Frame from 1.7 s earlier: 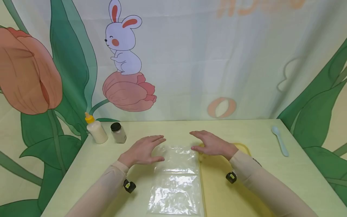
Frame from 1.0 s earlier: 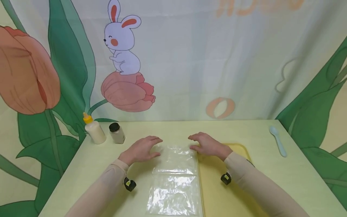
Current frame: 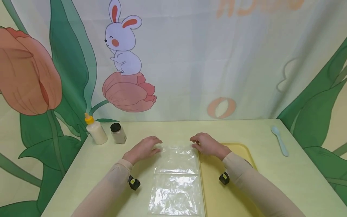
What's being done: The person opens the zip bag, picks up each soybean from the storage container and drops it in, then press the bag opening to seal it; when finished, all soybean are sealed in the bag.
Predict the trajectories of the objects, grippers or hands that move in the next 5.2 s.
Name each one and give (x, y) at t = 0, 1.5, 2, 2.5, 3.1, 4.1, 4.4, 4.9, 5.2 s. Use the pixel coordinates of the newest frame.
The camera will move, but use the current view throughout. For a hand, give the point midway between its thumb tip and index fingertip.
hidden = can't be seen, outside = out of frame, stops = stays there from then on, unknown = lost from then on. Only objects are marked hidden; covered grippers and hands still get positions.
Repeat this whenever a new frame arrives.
right hand: (190, 140) (190, 145) (188, 145) (190, 146) (189, 146) (190, 144) (192, 144) (193, 146) (194, 147)

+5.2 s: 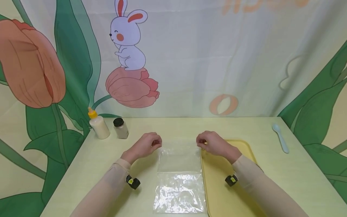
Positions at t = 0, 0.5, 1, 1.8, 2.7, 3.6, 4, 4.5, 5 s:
left hand: (163, 143) (162, 146) (162, 149) (161, 153) (160, 157) stops
right hand: (196, 142) (198, 146) (198, 149) (200, 152) (200, 156) (187, 152) (183, 152) (182, 153) (181, 154)

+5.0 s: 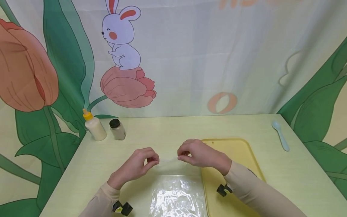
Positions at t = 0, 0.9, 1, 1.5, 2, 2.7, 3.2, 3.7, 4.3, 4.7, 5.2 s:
left hand: (160, 158) (159, 158) (159, 158) (161, 156) (168, 154) (176, 155) (176, 155) (176, 155) (176, 158) (179, 162) (180, 168)
right hand: (179, 155) (182, 151) (182, 151) (182, 150) (181, 151) (180, 151) (180, 151) (179, 152) (182, 148) (182, 146) (184, 142)

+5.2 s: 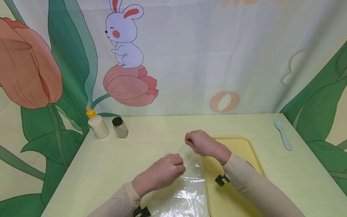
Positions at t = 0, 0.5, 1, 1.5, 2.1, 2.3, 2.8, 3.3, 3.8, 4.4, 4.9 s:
left hand: (181, 166) (182, 173) (182, 169) (183, 164) (181, 156) (180, 153) (179, 152) (178, 152) (177, 152) (176, 152) (172, 151)
right hand: (186, 140) (187, 139) (187, 139) (187, 141) (187, 141) (186, 141) (187, 141) (187, 142) (186, 142) (188, 138) (196, 136)

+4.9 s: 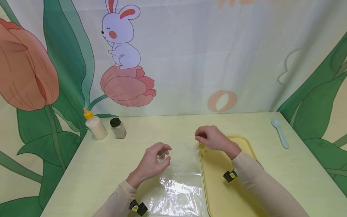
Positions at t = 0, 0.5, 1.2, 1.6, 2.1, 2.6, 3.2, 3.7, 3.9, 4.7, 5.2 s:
soybean: hidden hidden (210, 146) (210, 148) (210, 148) (210, 148) (207, 145) (200, 140) (198, 140) (189, 142) (186, 147)
right hand: (194, 136) (202, 137) (207, 142) (208, 144) (208, 145) (208, 145) (205, 142) (199, 139) (197, 138) (189, 141) (186, 145)

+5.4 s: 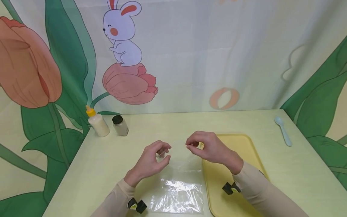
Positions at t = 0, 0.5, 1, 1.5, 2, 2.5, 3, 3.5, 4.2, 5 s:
right hand: (187, 144) (186, 143) (188, 142) (194, 139) (198, 142) (200, 143) (201, 146) stops

